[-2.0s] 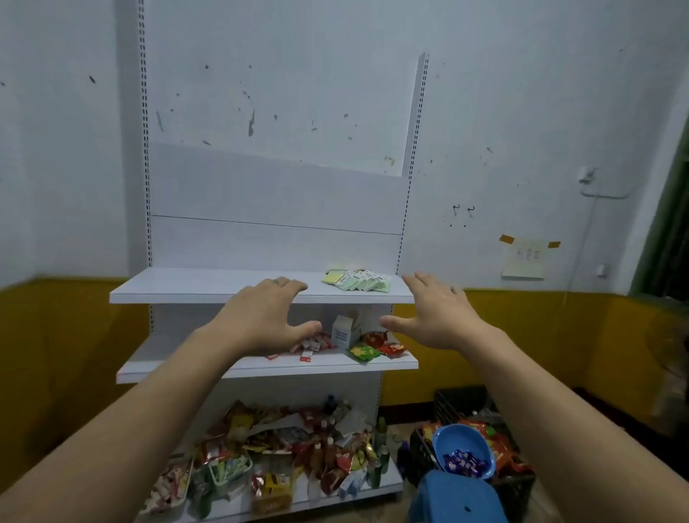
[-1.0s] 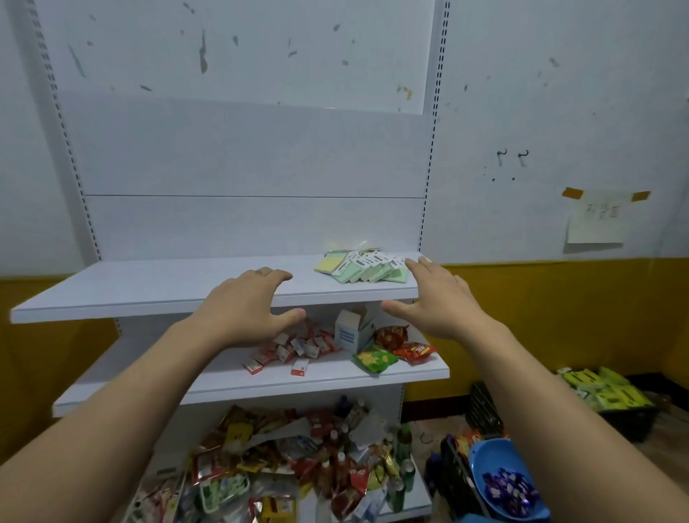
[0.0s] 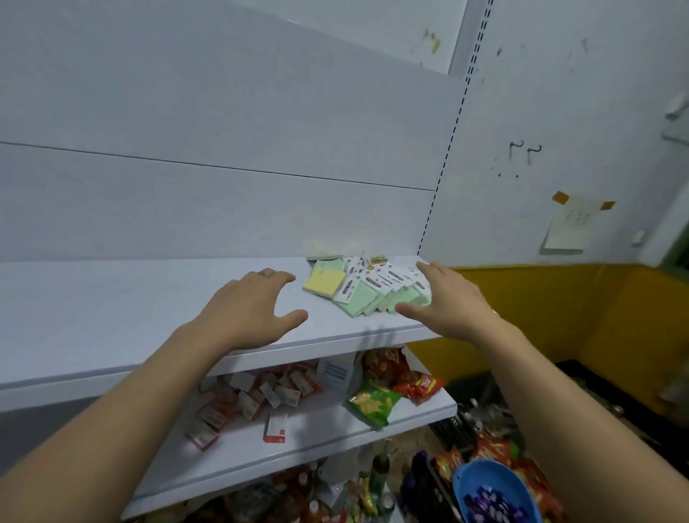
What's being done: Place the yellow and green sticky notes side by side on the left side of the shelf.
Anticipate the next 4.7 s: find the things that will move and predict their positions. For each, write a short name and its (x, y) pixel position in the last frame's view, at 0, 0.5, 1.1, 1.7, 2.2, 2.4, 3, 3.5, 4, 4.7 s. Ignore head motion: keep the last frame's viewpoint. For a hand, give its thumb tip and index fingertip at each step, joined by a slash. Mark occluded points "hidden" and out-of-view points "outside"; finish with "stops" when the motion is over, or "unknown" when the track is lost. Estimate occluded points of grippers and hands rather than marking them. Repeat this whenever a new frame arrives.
yellow sticky note pack: (329, 283) (329, 283) (329, 283) (331, 284) (321, 256) (322, 255) (330, 268) (331, 271) (285, 246) (155, 223)
green sticky note pack: (363, 295) (363, 295) (363, 295) (363, 295) (363, 295) (358, 294) (379, 302) (384, 303) (374, 247) (273, 220)
left hand: (310, 307)/(298, 268) (335, 276)/(335, 246) (330, 292)/(346, 260) (325, 289)/(332, 267) (318, 257)/(316, 248) (319, 257)/(317, 249) (329, 266)/(324, 261) (326, 269)/(321, 264) (280, 248)/(276, 243) (142, 230)/(128, 223)
right hand: (393, 301)/(416, 256) (384, 269)/(403, 240) (382, 264)/(397, 244) (381, 274)/(401, 254) (361, 278)/(401, 271) (342, 284)/(396, 278) (369, 297)/(405, 285) (378, 307)/(398, 305) (377, 253)/(382, 252) (281, 228)/(282, 222)

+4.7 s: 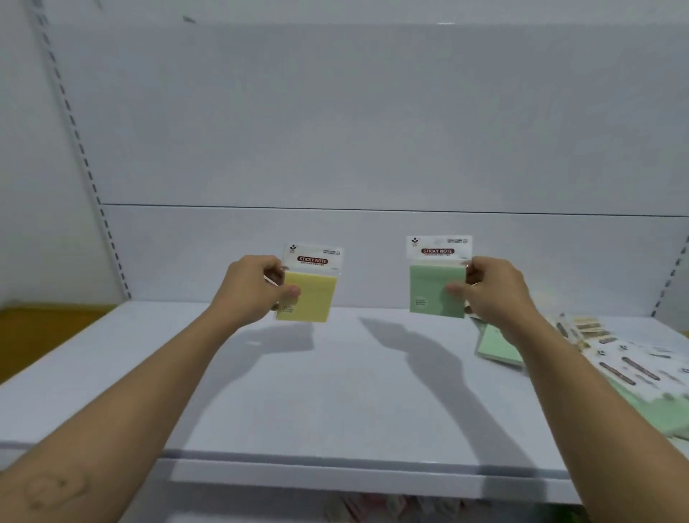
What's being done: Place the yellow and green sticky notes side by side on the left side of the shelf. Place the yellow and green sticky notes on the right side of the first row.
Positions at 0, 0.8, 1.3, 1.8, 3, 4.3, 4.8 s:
yellow sticky note pack: (309, 284) (146, 276) (141, 284) (151, 284) (147, 280) hidden hidden
green sticky note pack: (438, 277) (238, 263) (188, 276) (190, 282) (183, 282) (198, 287) hidden
left hand: (296, 291)/(285, 284) (131, 282)/(129, 275) (127, 286)/(129, 283) (138, 283)/(138, 283) (137, 287)/(117, 272) (384, 301)/(391, 270) (523, 332)/(525, 300)
right hand: (449, 288)/(451, 280) (248, 270)/(251, 263) (199, 284)/(200, 280) (198, 287)/(205, 290) (193, 292)/(209, 295) (443, 311)/(486, 282) (618, 344)/(676, 322)

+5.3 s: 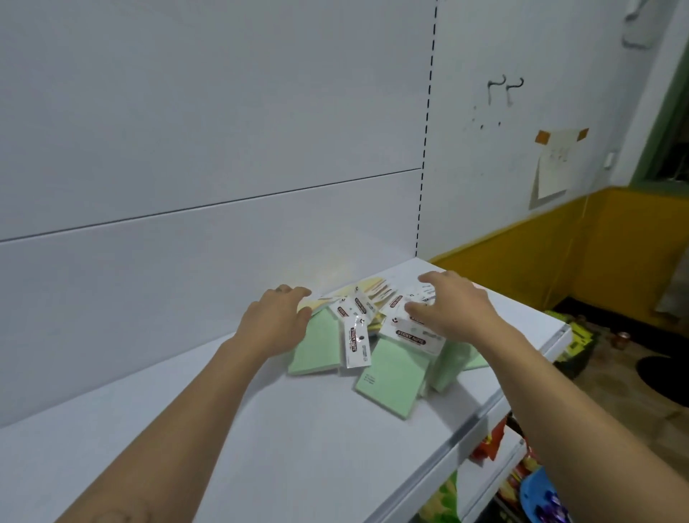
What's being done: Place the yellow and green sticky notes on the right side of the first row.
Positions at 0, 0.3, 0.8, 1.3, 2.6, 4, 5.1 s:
yellow sticky note pack: (319, 303) (319, 303) (307, 316) (288, 309) (233, 336) (84, 368) outside
green sticky note pack: (328, 345) (328, 345) (328, 345) (328, 345) (295, 348) (213, 315) outside
left hand: (307, 305)/(308, 287) (305, 307)/(300, 287) (303, 312)/(291, 299) (278, 300)/(274, 290) (203, 340)/(198, 334) (50, 397)/(16, 396) unknown
right hand: (404, 299)/(419, 271) (389, 292)/(400, 268) (355, 274)/(364, 269) (328, 309)/(341, 301) (315, 343)/(308, 337) (223, 330)/(237, 319) outside

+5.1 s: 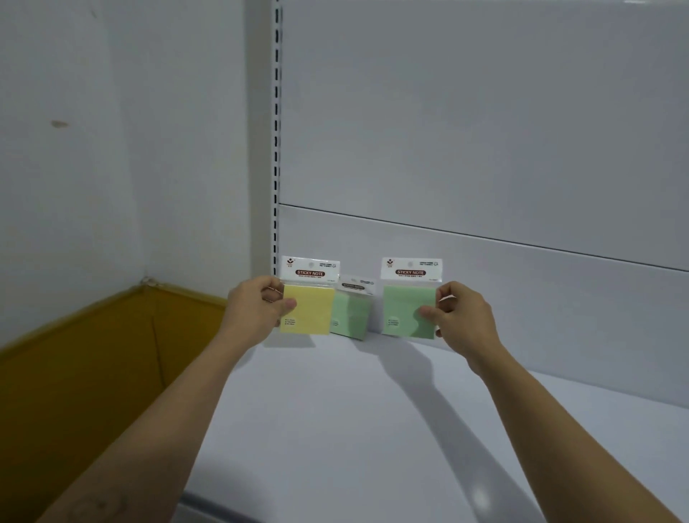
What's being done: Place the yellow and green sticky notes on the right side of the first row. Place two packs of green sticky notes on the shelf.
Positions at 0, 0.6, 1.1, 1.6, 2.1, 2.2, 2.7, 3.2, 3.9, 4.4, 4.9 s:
green sticky note pack: (410, 299) (360, 306) (349, 316) (351, 312) stops
left hand: (291, 304)/(287, 295) (285, 299)/(286, 294) (285, 298)/(282, 289) (290, 310)/(285, 289) (287, 302)/(272, 285) (290, 296)/(272, 274) (407, 325)/(401, 295) (616, 382)/(612, 338) outside outside outside
right hand: (422, 311)/(434, 308) (372, 315)/(375, 309) (359, 337)/(358, 323) (364, 331)/(366, 320) (358, 328)/(370, 321) (357, 328)/(376, 314) (442, 330)/(474, 294) outside outside outside outside

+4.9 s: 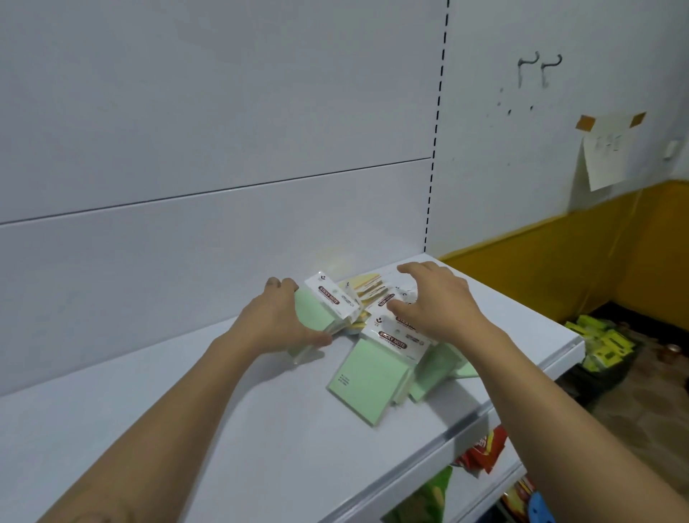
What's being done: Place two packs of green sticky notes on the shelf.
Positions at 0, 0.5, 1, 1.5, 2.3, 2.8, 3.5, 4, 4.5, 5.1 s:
green sticky note pack: (321, 308) (320, 297) (327, 322) (326, 339) (228, 275) (92, 308) hidden hidden outside outside
green sticky note pack: (376, 371) (376, 371) (370, 370) (399, 354) (361, 240) (266, 252) outside outside outside outside
left hand: (335, 341)/(301, 296) (314, 295)/(308, 288) (318, 328)/(312, 320) (315, 347)/(309, 336) (225, 286)/(209, 283) (106, 326)/(85, 322) outside unknown
right hand: (386, 296)/(397, 260) (401, 304)/(418, 269) (365, 367)/(424, 332) (395, 356)/(442, 302) (371, 250)/(386, 245) (279, 263)/(292, 257) outside outside outside outside

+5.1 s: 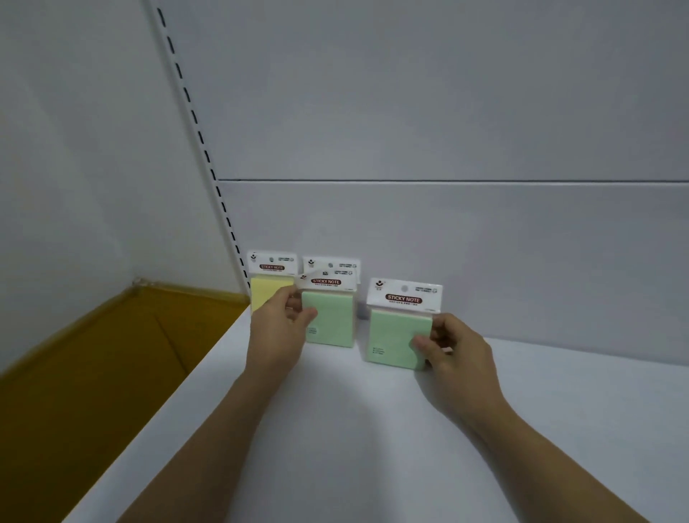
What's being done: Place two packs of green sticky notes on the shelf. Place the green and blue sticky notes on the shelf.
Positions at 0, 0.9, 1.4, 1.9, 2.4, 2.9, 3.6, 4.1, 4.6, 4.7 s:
green sticky note pack: (328, 310) (214, 304) (214, 304) hidden hidden hidden hidden hidden hidden hidden
green sticky note pack: (401, 325) (360, 304) (317, 312) (319, 312) (319, 312) (319, 312) hidden hidden hidden hidden
left hand: (310, 308)/(305, 291) (291, 295)/(281, 288) (272, 339)/(267, 321) (310, 339)/(309, 298) (450, 375)/(456, 305) (600, 427)/(604, 343) outside outside outside outside
right hand: (418, 344)/(414, 333) (384, 325)/(379, 315) (340, 326)/(345, 314) (360, 319)/(397, 278) (534, 378)/(593, 308) outside outside outside outside unknown

